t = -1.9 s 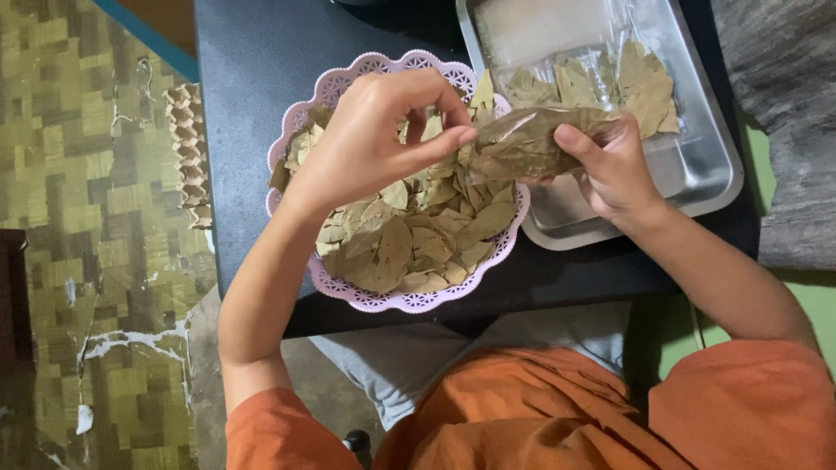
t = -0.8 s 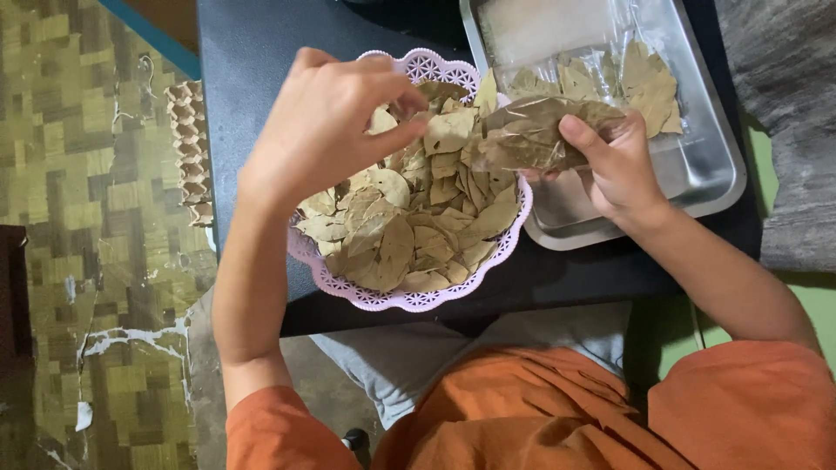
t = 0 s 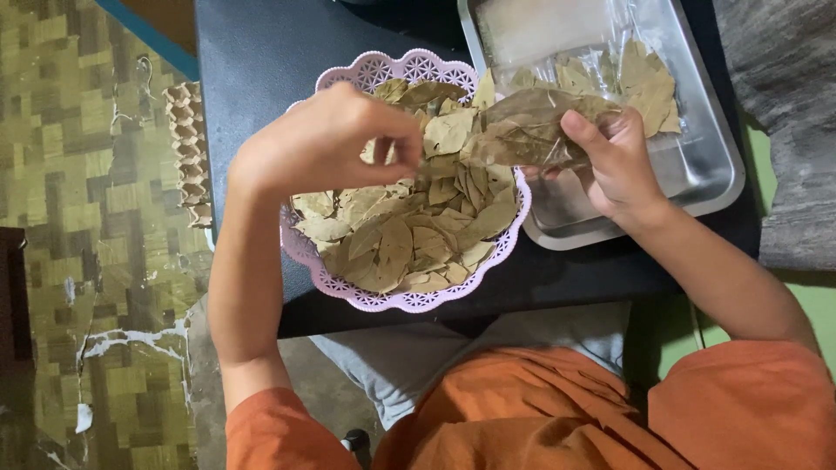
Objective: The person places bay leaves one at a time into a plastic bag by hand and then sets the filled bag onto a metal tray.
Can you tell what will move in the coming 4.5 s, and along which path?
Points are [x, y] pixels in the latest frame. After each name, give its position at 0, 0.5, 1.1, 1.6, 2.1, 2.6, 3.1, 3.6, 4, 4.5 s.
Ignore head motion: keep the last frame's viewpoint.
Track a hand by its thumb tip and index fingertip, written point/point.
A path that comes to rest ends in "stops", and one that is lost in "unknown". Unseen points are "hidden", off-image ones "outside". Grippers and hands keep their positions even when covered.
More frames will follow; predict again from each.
clear plastic bag of bay leaves: [542, 128] [547, 124] [543, 131] [543, 131] [547, 131] [551, 131] [547, 135] [542, 140] stops
small dried bay leaf: [436, 170] [447, 119] [500, 125] [524, 121] hidden hidden hidden hidden hidden hidden
left hand: [411, 168]/[401, 172] [426, 124]/[429, 106] [475, 126]/[476, 121] [484, 129]/[499, 115] [490, 152]/[488, 121] [494, 111]/[497, 129] [480, 161]/[528, 145] [500, 192]/[535, 152] [502, 193]/[523, 163] [503, 201]/[520, 180]
right hand: [562, 118]/[558, 132] [572, 114]/[564, 115] [569, 127]/[550, 124] [564, 129]/[545, 132] [564, 128]/[534, 122] [566, 128]/[546, 131] [561, 132]/[542, 121] [557, 135]/[539, 128] [559, 134]/[538, 128] [554, 139]/[538, 136]

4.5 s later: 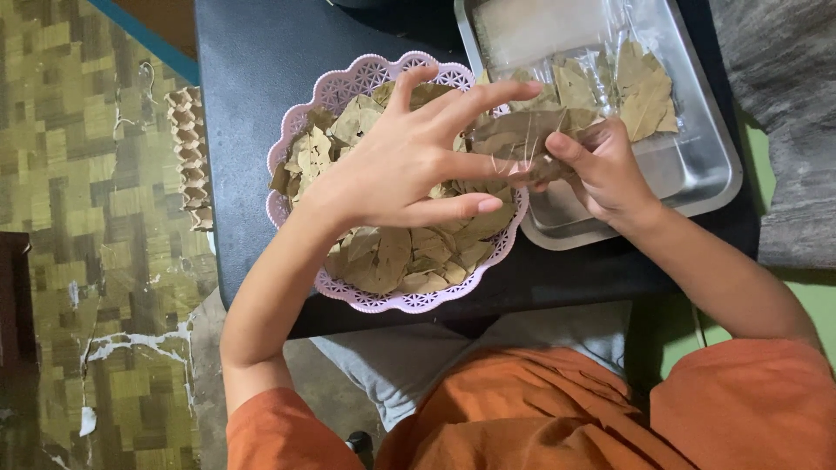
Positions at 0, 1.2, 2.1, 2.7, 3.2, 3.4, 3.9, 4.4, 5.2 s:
clear plastic bag of bay leaves: [538, 145] [558, 137] [605, 92] [604, 100] [600, 107] [596, 106] [594, 103] stops
left hand: [499, 201]/[516, 180] [486, 152]/[482, 156] [491, 175]/[495, 157] [481, 171]/[483, 152] [482, 170]/[478, 156] [480, 172]/[476, 161] [475, 173]/[475, 163] [437, 136]/[440, 135] [357, 152]/[356, 142]
right hand: [551, 139]/[535, 136] [590, 159]/[553, 122] [615, 89]/[628, 68] [602, 100]/[616, 41] [595, 145]/[576, 108] [583, 144]/[568, 107] [578, 140]/[563, 91] [582, 68]/[577, 41] unknown

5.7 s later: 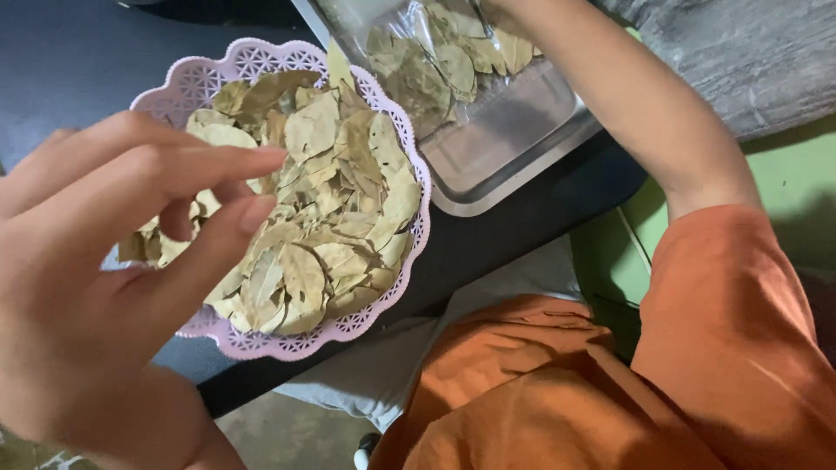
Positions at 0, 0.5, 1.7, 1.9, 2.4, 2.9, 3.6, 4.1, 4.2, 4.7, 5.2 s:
clear plastic bag: hidden [405, 89] [523, 106] [536, 106] [531, 105] [547, 102] [527, 126] [523, 133] [523, 140] [522, 144] [542, 118]
left hand: [292, 147]/[286, 139] [378, 154]/[266, 6] [451, 124]/[433, 132] [460, 123]/[435, 127] [440, 92]/[444, 101] [443, 98]/[448, 43] [494, 186]/[526, 153] [495, 191]/[522, 163] [497, 195]/[536, 162] [490, 210]/[536, 175] [454, 160]/[468, 151]

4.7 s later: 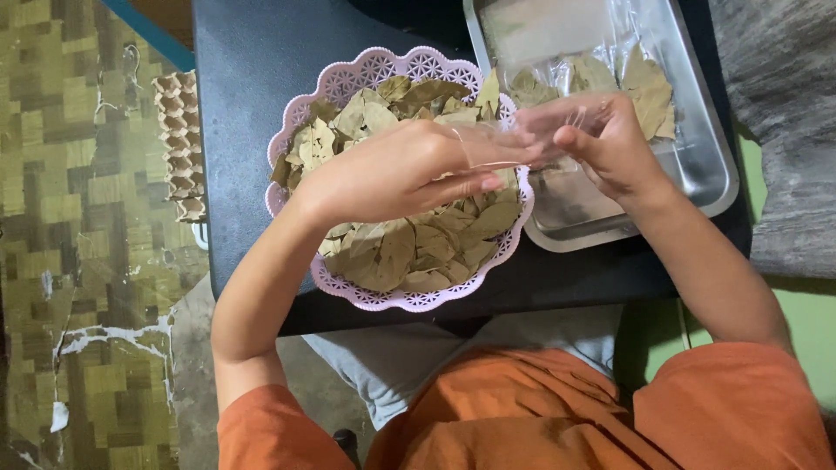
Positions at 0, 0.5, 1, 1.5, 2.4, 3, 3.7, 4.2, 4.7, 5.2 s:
clear plastic bag: [533, 134] [551, 115] [547, 110] [549, 110] [552, 106] [553, 97] [555, 97] [554, 105] [552, 108] [550, 122]
large dried bay leaf: hidden hidden hidden hidden [420, 30] [444, 59] [450, 70] [503, 121] [547, 129] [549, 137]
left hand: [503, 189]/[547, 159] [474, 138]/[488, 131] [354, 106]/[353, 96] [364, 117]/[365, 111] [366, 12]/[359, 29] [389, 30]/[390, 51] [400, 45]/[391, 69] [463, 96]/[459, 95] [485, 119]/[504, 121] [489, 154]/[514, 148]
right hand: [559, 137]/[533, 121] [566, 106]/[552, 102] [568, 108]/[554, 100] [566, 112]/[547, 100] [568, 108]/[553, 97] [581, 96]/[556, 83] [585, 96]/[559, 82] [573, 109]/[549, 102] [575, 112]/[561, 111] [570, 121]/[551, 114]

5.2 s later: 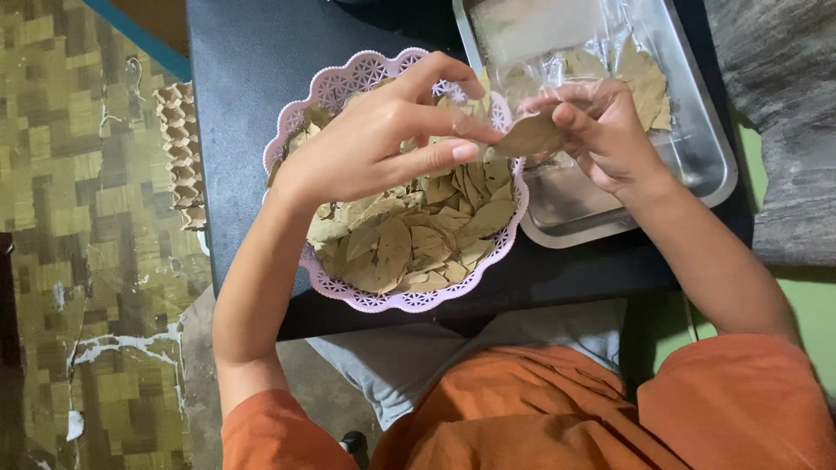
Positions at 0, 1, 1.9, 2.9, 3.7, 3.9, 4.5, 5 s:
clear plastic bag: [536, 117] [526, 132] [540, 114] [542, 114] [541, 110] [542, 110] [540, 110] [536, 118]
large dried bay leaf: [536, 133] [548, 132] [562, 108] stops
dried bay leaf: hidden hidden hidden hidden [366, 124] [398, 82] [422, 78] [496, 122]
left hand: [472, 152]/[499, 145] [481, 199]/[504, 164] [442, 128]/[441, 121] [356, 133]/[361, 132] [339, 90]/[335, 111] [366, 66]/[363, 73] [388, 65]/[387, 82] [474, 111]/[464, 111]
right hand: [558, 116]/[540, 110] [542, 138]/[515, 131] [558, 97]/[544, 97] [561, 100]/[540, 97] [563, 94]/[543, 93] [564, 93]/[543, 92] [561, 94]/[542, 93] [557, 106]/[548, 103]

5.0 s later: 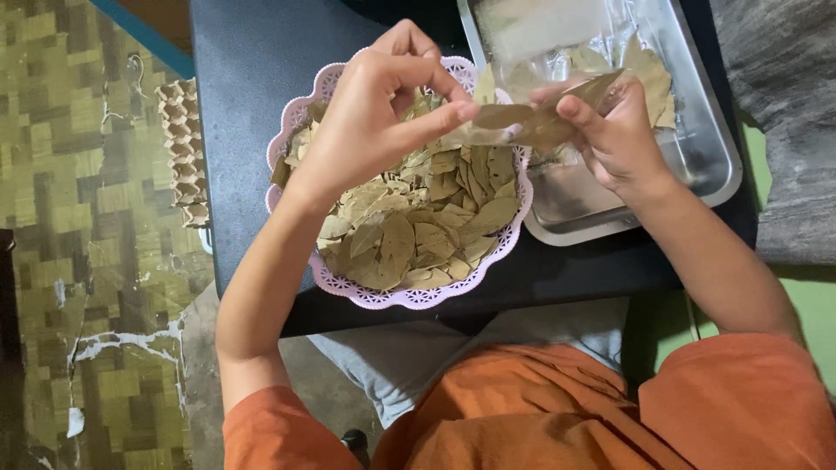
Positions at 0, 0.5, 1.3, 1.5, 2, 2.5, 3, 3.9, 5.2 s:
clear plastic bag: [542, 115] [542, 125] [550, 133] [551, 132] [553, 128] [552, 118] [550, 122] [551, 117] [553, 111]
large dried bay leaf: [572, 106] [569, 113] [565, 125] [566, 125] [568, 120] [572, 114] [569, 116] [572, 113] [576, 101]
dried bay leaf: [503, 117] [520, 141] [541, 146] hidden hidden hidden hidden hidden hidden
left hand: [481, 106]/[471, 106] [500, 136]/[489, 136] [515, 154]/[506, 149] [523, 154]/[505, 147] [518, 168]/[526, 159] [512, 154]/[530, 142] [506, 158]/[535, 151] [498, 149]/[490, 133] [462, 122]/[420, 91]
right hand: [563, 103]/[554, 100] [548, 121]/[539, 110] [536, 139]/[535, 133] [537, 135]/[530, 126] [539, 125]/[543, 130] [553, 111]/[568, 124] [560, 118]/[552, 121] [563, 102]/[554, 115] [579, 87]/[562, 98]

